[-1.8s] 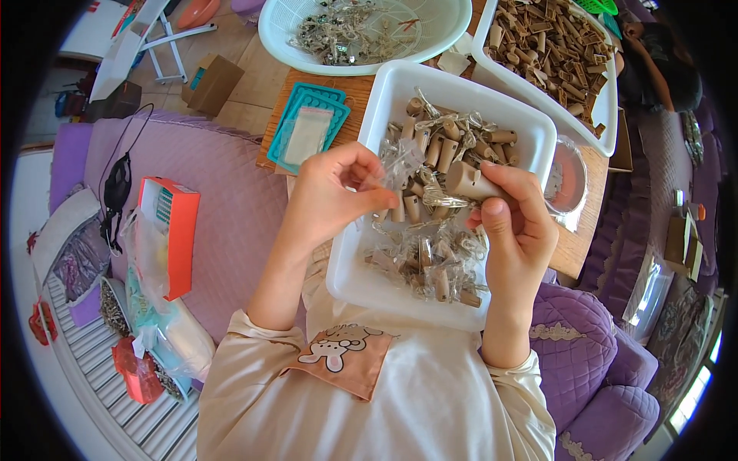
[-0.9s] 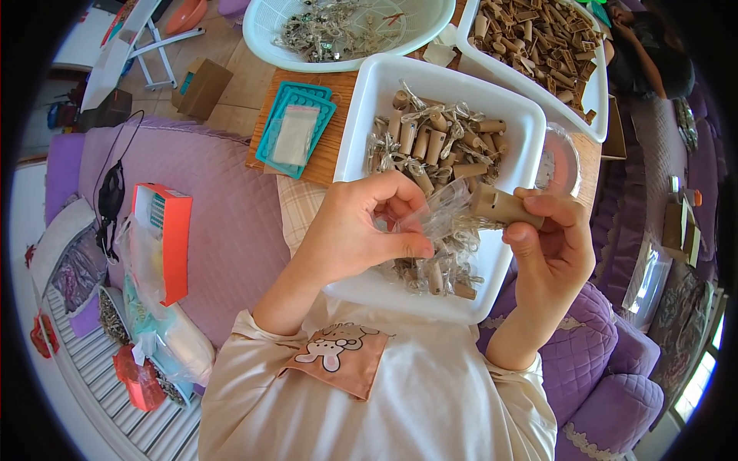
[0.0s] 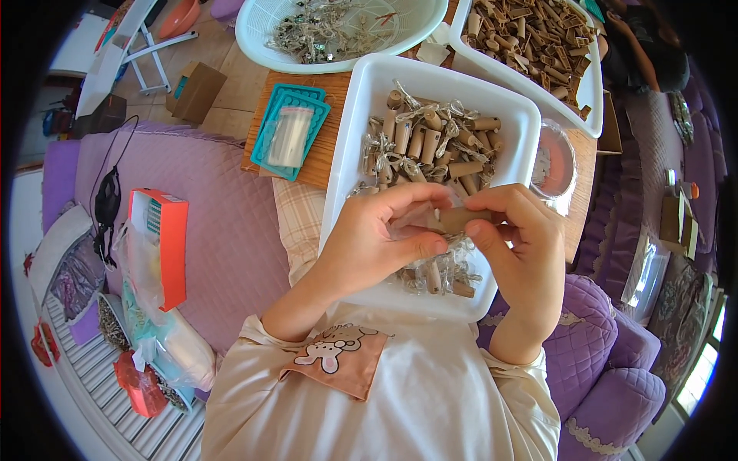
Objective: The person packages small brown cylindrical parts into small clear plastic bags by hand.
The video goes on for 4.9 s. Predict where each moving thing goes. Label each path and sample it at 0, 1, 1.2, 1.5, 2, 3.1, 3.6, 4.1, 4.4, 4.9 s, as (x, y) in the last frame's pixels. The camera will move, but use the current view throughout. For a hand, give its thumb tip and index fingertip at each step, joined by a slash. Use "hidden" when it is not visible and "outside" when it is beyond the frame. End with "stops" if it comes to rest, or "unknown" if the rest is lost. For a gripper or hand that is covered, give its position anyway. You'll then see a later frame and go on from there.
brown cylindrical part with cord: (464, 219) (469, 204) (468, 210) (474, 205) (474, 227) (471, 278) (488, 263) (482, 271) (478, 276) (549, 260)
small clear plastic bag: (424, 220) (463, 208) (467, 207) (470, 205) (463, 216) (471, 278) (486, 261) (475, 241) (478, 276) (546, 250)
left hand: (443, 250)/(443, 192) (470, 170)/(461, 171) (465, 160)/(461, 159) (456, 174)/(459, 155) (460, 230)/(440, 219) (450, 235)/(461, 233) (464, 242)/(460, 217) (463, 228)/(475, 212) (447, 219)/(470, 218) (408, 240)/(434, 246)
right hand: (471, 221)/(478, 201) (453, 214)/(470, 192) (492, 204)/(494, 164) (498, 178)/(479, 171) (488, 191)/(471, 176) (478, 247)/(474, 230) (504, 211)/(491, 198) (481, 233)/(485, 208) (482, 241)/(483, 228) (556, 207)/(533, 215)

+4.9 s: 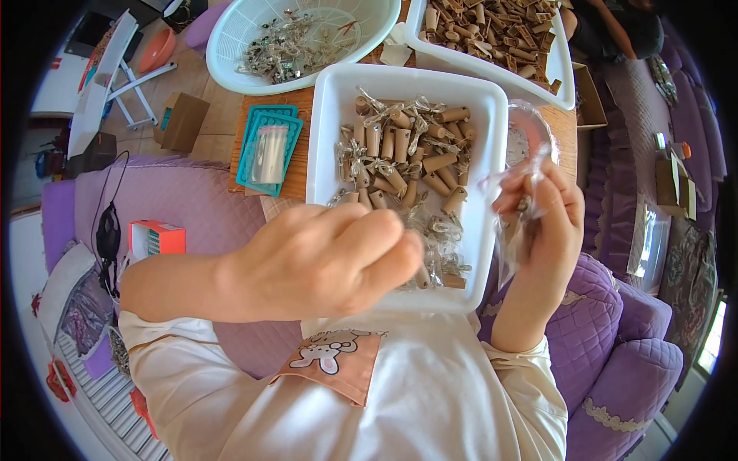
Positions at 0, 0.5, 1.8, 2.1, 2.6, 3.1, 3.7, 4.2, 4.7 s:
brown cylindrical part with cord: (519, 236) (440, 264) (463, 219) (453, 232) (433, 264) (456, 279) hidden hidden hidden
small clear plastic bag: (514, 227) (438, 264) (467, 211) (455, 220) (436, 252) (455, 274) hidden hidden hidden
brown cylindrical part with cord: hidden hidden hidden hidden hidden hidden hidden (411, 128) (452, 141)
left hand: (373, 236)/(395, 236) (428, 239)/(438, 214) (386, 225)/(382, 233) (445, 192)/(415, 202) (408, 204)/(404, 222) (427, 246)/(399, 240) (281, 184)/(282, 187) (331, 204)/(337, 213) (421, 214)/(406, 175)
right hand: (519, 182)/(495, 194) (456, 224)/(445, 216) (514, 181)/(492, 172) (488, 193)/(472, 182) (488, 200)/(456, 196) (485, 211)/(473, 231) (409, 178)/(412, 154) (398, 140)/(402, 123) (444, 137)/(444, 136)

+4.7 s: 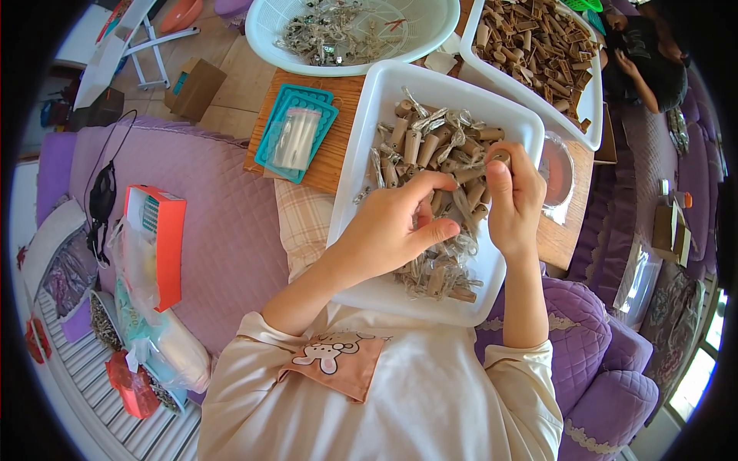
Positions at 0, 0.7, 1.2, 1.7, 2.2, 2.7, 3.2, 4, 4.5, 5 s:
brown cylindrical part with cord: (498, 164) (505, 183) (465, 247) (462, 198) (478, 183) (469, 183) (471, 182) (469, 179) (467, 182) (478, 170)
small clear plastic bag: hidden hidden hidden hidden (299, 130) (302, 130) (299, 135) (282, 128) (374, 153) (418, 191)
left hand: (458, 229)/(446, 186) (434, 192)/(452, 199) (408, 180)/(404, 179) (430, 209)/(424, 203) (322, 154)/(311, 137) (299, 142)/(292, 142) (294, 141)/(270, 132) (281, 140)/(269, 133) (359, 169)/(353, 147) (408, 218)/(402, 167)
right hand: (493, 159)/(490, 156) (525, 177)/(478, 168) (467, 250)/(485, 233) (457, 214)/(475, 190) (477, 196)/(483, 174) (469, 196)/(474, 175) (471, 193)/(478, 174) (476, 192)/(482, 172) (473, 202)/(502, 163) (489, 188)/(513, 165)

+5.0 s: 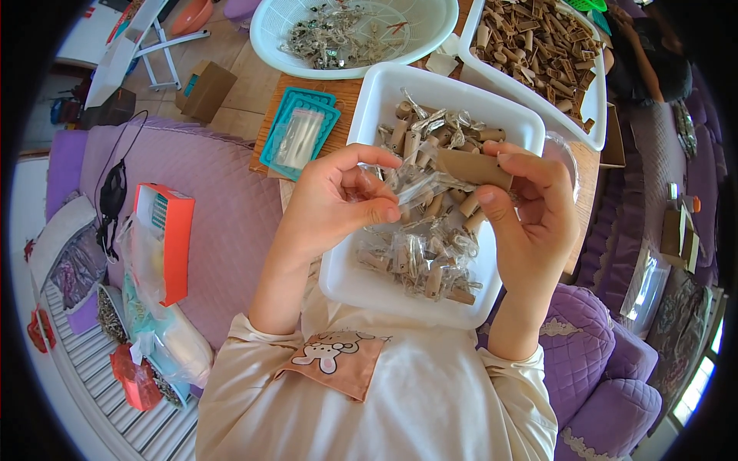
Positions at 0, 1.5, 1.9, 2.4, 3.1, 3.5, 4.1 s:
brown cylindrical part with cord: (473, 169) (475, 183) (461, 193) (439, 205) (422, 213) (379, 217) hidden
small clear plastic bag: (413, 190) (432, 212) (436, 203) (435, 207) (423, 205) (379, 215) hidden
left hand: (400, 217)/(396, 166) (423, 245)/(417, 168) (435, 233)/(429, 170) (450, 230)/(432, 150) (415, 202)/(395, 170) (261, 161)/(269, 177) (111, 132)/(136, 142)
right hand: (479, 186)/(503, 162) (488, 195)/(498, 162) (479, 197)/(479, 164) (450, 220)/(463, 191) (475, 199)/(450, 195) (467, 195)/(460, 185) (382, 224)/(381, 223)

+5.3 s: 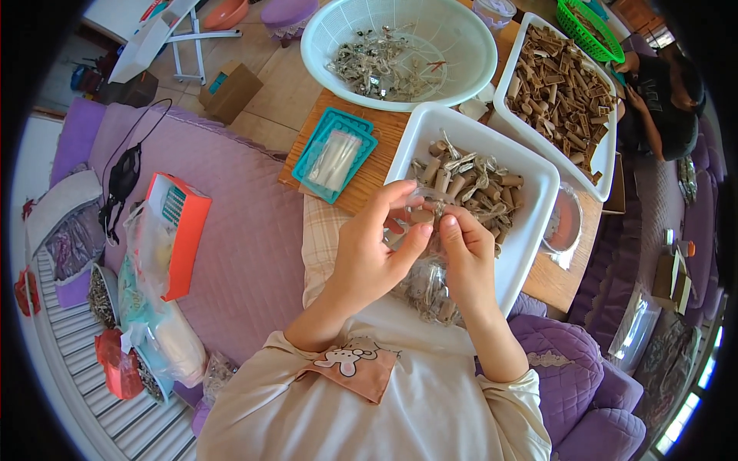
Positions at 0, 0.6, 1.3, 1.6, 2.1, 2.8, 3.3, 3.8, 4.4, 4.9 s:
brown cylindrical part with cord: (422, 216) hidden hidden hidden hidden (476, 285) hidden hidden (561, 264) (598, 278)
small clear plastic bag: (420, 216) (451, 228) (452, 276) (458, 278) (459, 274) (474, 276) (478, 287) (522, 274) (563, 260) (599, 277)
left hand: (425, 230)/(408, 184) (438, 247)/(443, 234) (446, 248)/(455, 241) (448, 250)/(452, 245) (464, 251)/(459, 242) (448, 250)/(455, 244) (488, 266)/(483, 253) (484, 260)/(478, 262) (531, 270)/(539, 264) (618, 265)/(626, 259)
right hand: (441, 217)/(426, 214) (461, 234)/(444, 225) (461, 263)/(457, 231) (466, 265)/(463, 236) (469, 266)/(468, 235) (494, 255)/(474, 253) (483, 271)/(484, 248) (480, 273)/(483, 252) (601, 253)/(586, 235) (618, 262)/(612, 245)

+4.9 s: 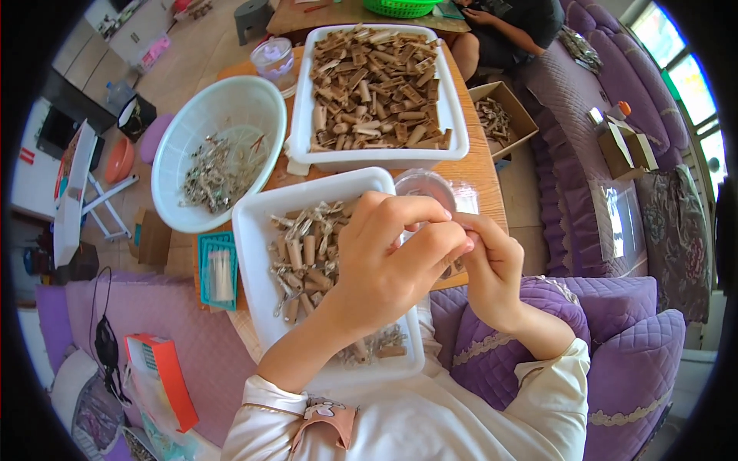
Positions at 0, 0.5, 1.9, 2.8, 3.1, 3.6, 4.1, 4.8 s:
brown cylindrical part with cord: (451, 263) (462, 204) (475, 179) (471, 178) (467, 188) (508, 157) (489, 164) (476, 185)
small clear plastic bag: (451, 260) (464, 202) (478, 177) (472, 177) (467, 187) (509, 153) (493, 161) (479, 181)
left hand: (458, 239)/(450, 233) (477, 167)/(475, 153) (490, 143)/(489, 139) (478, 148)/(483, 144) (461, 157)/(469, 151) (392, 159)/(395, 153) (452, 176)/(429, 176) (465, 160)/(452, 178)
right hand: (463, 232)/(442, 219) (477, 174)/(463, 167) (485, 151)/(471, 151) (478, 153)/(468, 151) (468, 161)/(461, 163) (533, 137)/(516, 134) (517, 140)/(498, 135) (499, 157)/(480, 156)

